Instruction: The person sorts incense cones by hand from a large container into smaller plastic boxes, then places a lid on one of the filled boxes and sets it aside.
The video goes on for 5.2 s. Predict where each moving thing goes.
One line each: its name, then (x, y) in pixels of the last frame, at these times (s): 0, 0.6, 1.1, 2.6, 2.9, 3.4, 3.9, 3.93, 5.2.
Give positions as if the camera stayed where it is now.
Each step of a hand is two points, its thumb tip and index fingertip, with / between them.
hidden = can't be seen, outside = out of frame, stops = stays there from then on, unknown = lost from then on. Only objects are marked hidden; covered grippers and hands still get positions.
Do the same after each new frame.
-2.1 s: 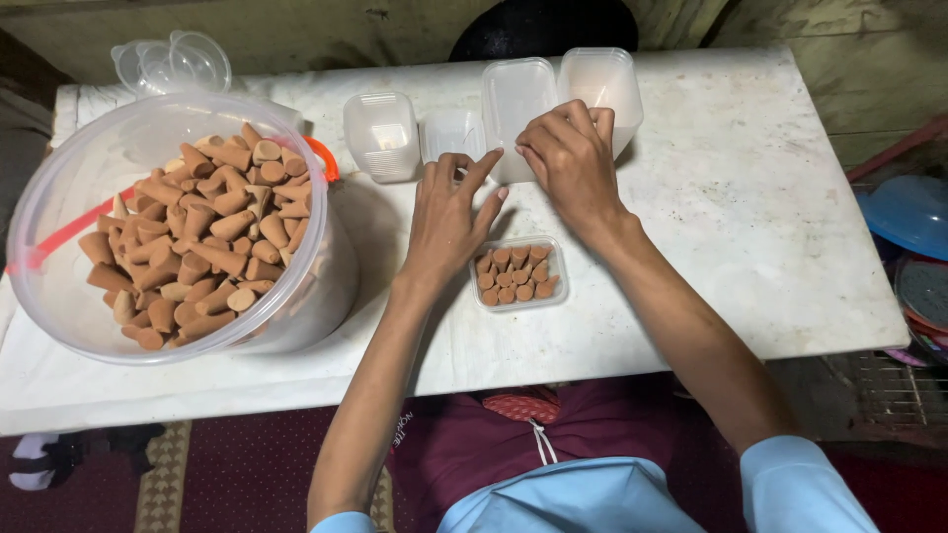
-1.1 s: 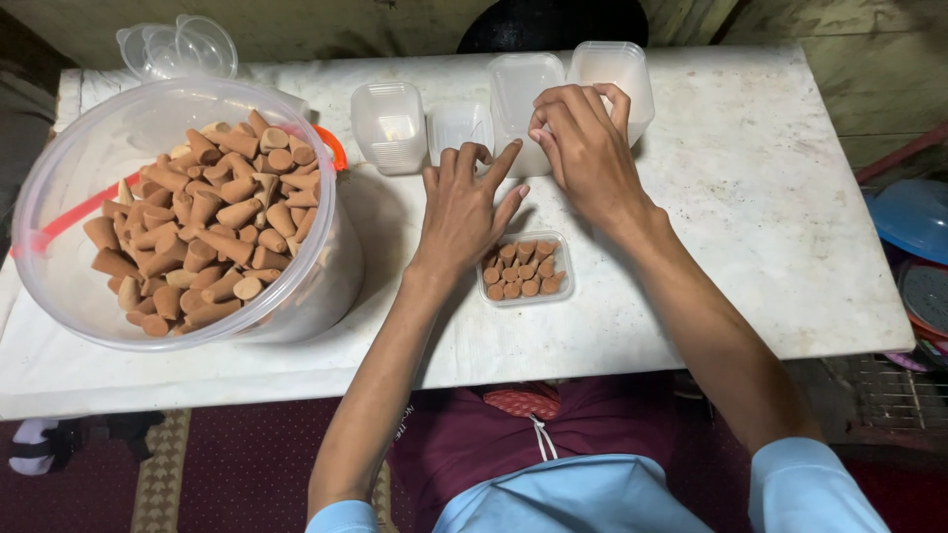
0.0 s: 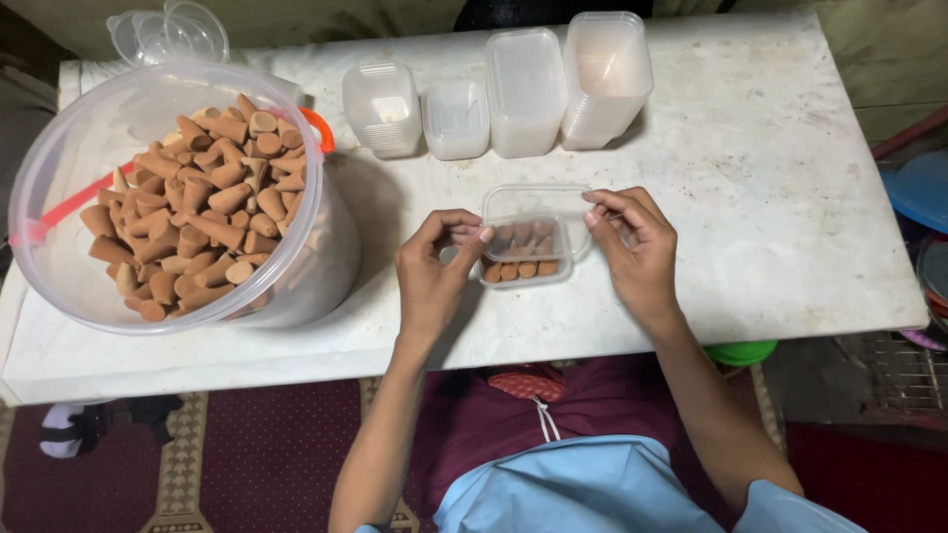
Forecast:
clear rectangular plastic lid: (538, 222) (518, 245) (522, 243) stops
left hand: (493, 232)/(478, 223) (475, 248)/(463, 228) (481, 216)/(484, 234) (499, 205)/(482, 227) (476, 200)/(475, 240) (479, 206)/(479, 246) (474, 229)/(483, 269) (475, 229)/(484, 270) (528, 283)/(481, 215)
right hand: (591, 212)/(586, 196) (564, 228)/(563, 207) (549, 216)/(541, 216) (520, 207)/(537, 226) (547, 203)/(557, 233) (550, 202)/(559, 236) (563, 226)/(569, 261) (563, 226)/(569, 261) (550, 286)/(564, 214)

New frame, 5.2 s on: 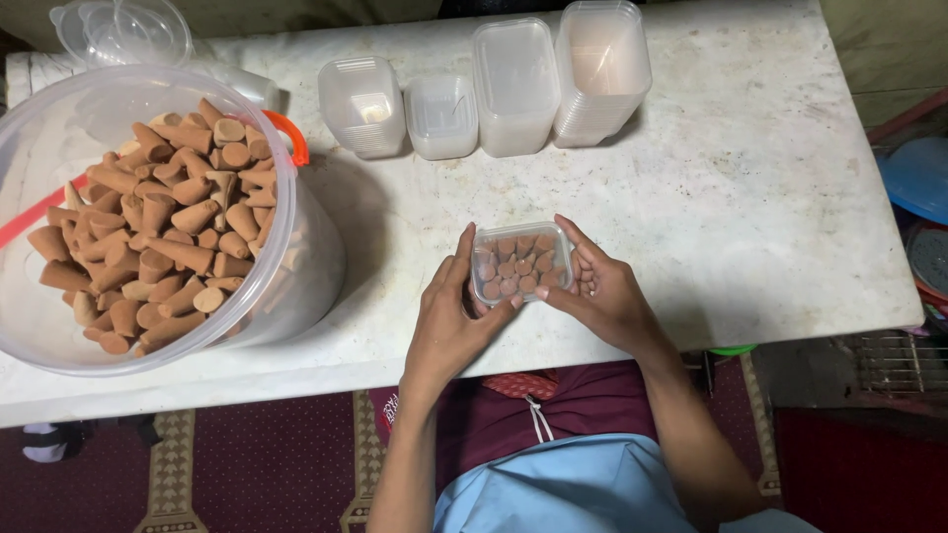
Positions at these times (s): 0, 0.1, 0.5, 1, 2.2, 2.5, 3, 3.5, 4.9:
clear plastic box filled with incense cones: (520, 265) (520, 265) (519, 269) (522, 268) (523, 267) (525, 269) (524, 271) (540, 270) (860, 174)
clear rectangular plastic lid: (521, 261) (522, 262) (521, 264) (523, 265) (523, 262) (525, 264) (525, 266) (542, 267) (870, 173)
left hand: (523, 300)/(472, 226) (524, 303)/(472, 229) (524, 305)/(470, 229) (488, 303)/(473, 235) (468, 227)/(476, 249) (483, 226)/(483, 243) (482, 231)/(477, 236) (499, 238)/(487, 226) (507, 264)/(503, 256)
right hand: (545, 298)/(560, 222) (542, 302)/(563, 220) (540, 301)/(560, 221) (565, 292)/(563, 220) (556, 223)/(558, 242) (534, 226)/(549, 234) (537, 255)/(536, 224) (547, 304)/(552, 249) (825, 217)/(884, 177)

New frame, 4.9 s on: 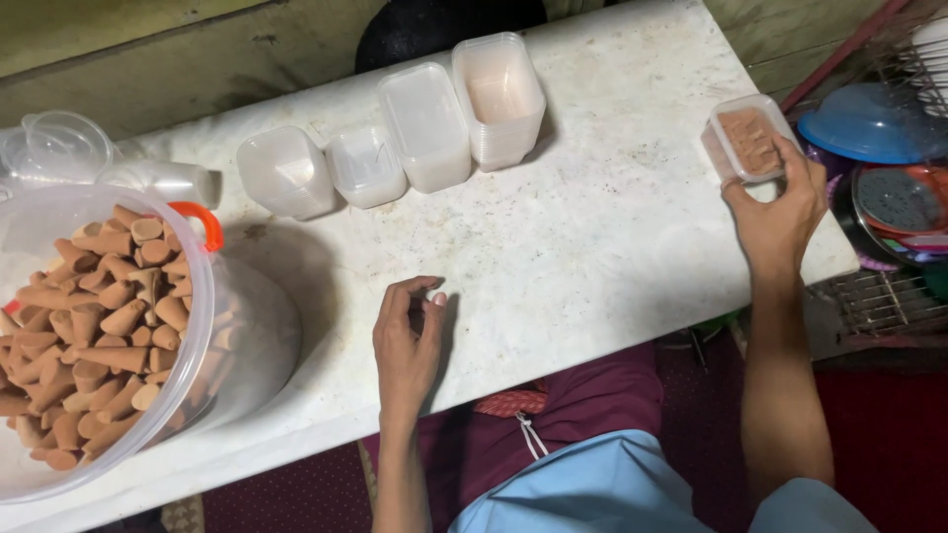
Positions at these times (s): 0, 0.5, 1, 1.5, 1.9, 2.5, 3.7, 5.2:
clear rectangular plastic box: (498, 80) (498, 80) (498, 80) (498, 80) (498, 80) (490, 78) (490, 69) (441, 297)
left hand: (438, 293)/(437, 285) (439, 296)/(437, 285) (438, 294)/(435, 286) (428, 173)/(443, 171) (447, 116)/(452, 102) (450, 105)/(454, 93) (448, 112)/(451, 93) (388, 337)/(385, 304)
right hand: (736, 184)/(776, 137) (735, 178)/(775, 128) (727, 179)/(809, 115) (659, 101)/(655, 113) (546, 103)/(548, 88) (529, 90)/(536, 94) (538, 87)/(533, 87) (481, 275)/(474, 252)

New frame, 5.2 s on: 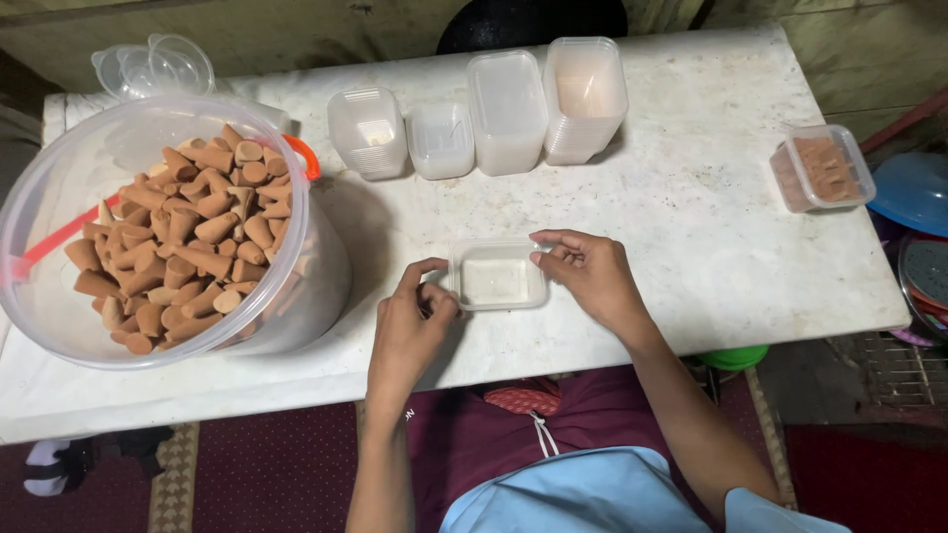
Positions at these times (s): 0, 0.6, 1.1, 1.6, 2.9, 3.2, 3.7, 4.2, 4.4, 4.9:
left hand: (449, 300)/(448, 270) (451, 304)/(450, 283) (430, 299)/(437, 302) (429, 318)/(436, 260) (129, 225)/(139, 202) (104, 220)/(131, 177) (126, 213)/(153, 178) (53, 286)/(69, 281) (85, 276)/(106, 228) (83, 252)/(85, 246)
right hand: (542, 260)/(538, 238) (539, 261)/(534, 241) (548, 238)/(550, 247) (492, 261)/(480, 201) (256, 181)/(249, 167) (251, 198)/(243, 194) (266, 218)/(266, 206) (230, 208)/(225, 195) stops

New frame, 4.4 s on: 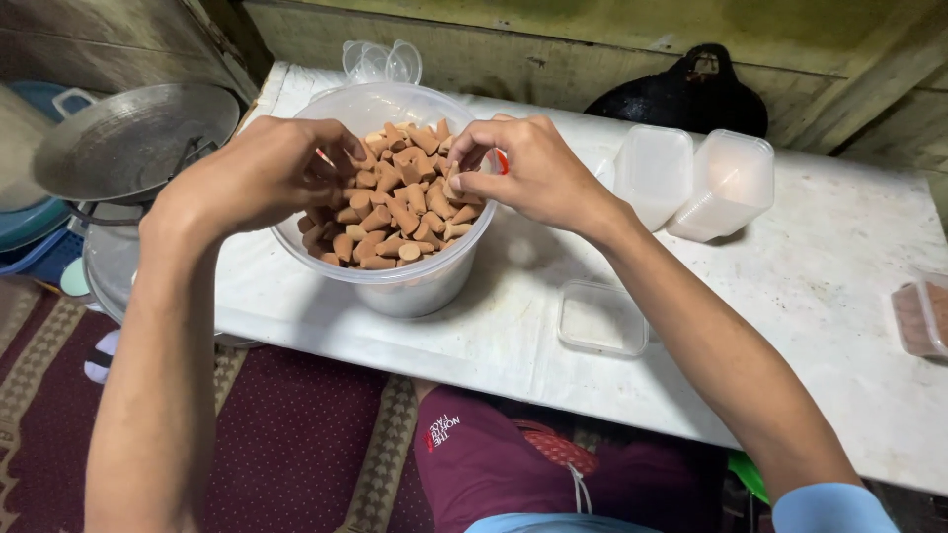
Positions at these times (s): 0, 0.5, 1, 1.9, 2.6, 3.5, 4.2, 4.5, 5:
light tan incense cone: (452, 184) (451, 183) (451, 184) (453, 182) (461, 169) (518, 180) (624, 268) (618, 283) (606, 297)
left hand: (333, 194)/(356, 164) (328, 177)/(329, 174) (320, 241)/(308, 215) (382, 224)/(390, 188) (428, 253)/(456, 249) (387, 234)/(399, 222) (582, 298)/(594, 282) (585, 299)/(587, 287) (586, 298)/(591, 289)
right hand: (454, 182)/(455, 173) (455, 181)/(454, 170) (455, 181)/(455, 171) (461, 184)/(459, 169) (464, 170)/(462, 161) (527, 182)/(529, 166) (642, 266)/(642, 250) (635, 282)/(634, 268) (624, 292)/(618, 278)

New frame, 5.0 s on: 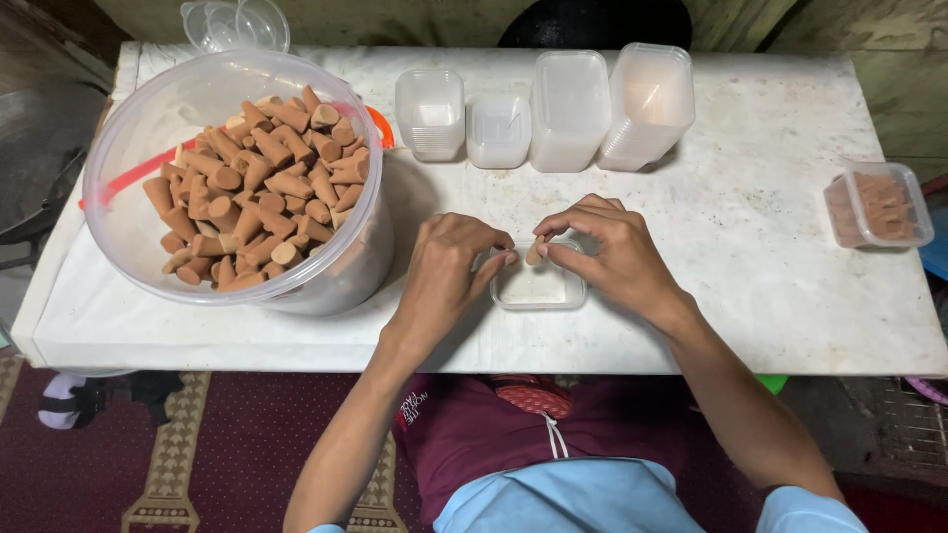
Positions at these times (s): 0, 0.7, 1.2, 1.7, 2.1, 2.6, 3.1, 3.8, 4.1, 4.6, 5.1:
brown incense cone: (507, 253) (507, 261) (508, 263) (508, 262) (507, 260) hidden hidden (484, 267) stops
left hand: (509, 262)/(512, 252) (507, 261)/(505, 260) (509, 262)/(506, 257) (505, 260)/(503, 253) (504, 259)/(504, 245) (512, 267)/(514, 264) (489, 266)/(490, 258) (253, 218)/(253, 194) (250, 237)/(256, 187) (212, 193)/(215, 183) (194, 173)/(192, 177)
right hand: (546, 249)/(538, 235) (528, 259)/(525, 257) (528, 255)/(528, 254) (531, 255)/(529, 251) (535, 254)/(534, 251) (547, 248)/(547, 242) (528, 224)/(522, 214) (317, 198)/(317, 185) (311, 189)/(313, 186) (312, 182)/(309, 184) (328, 217)/(319, 209)

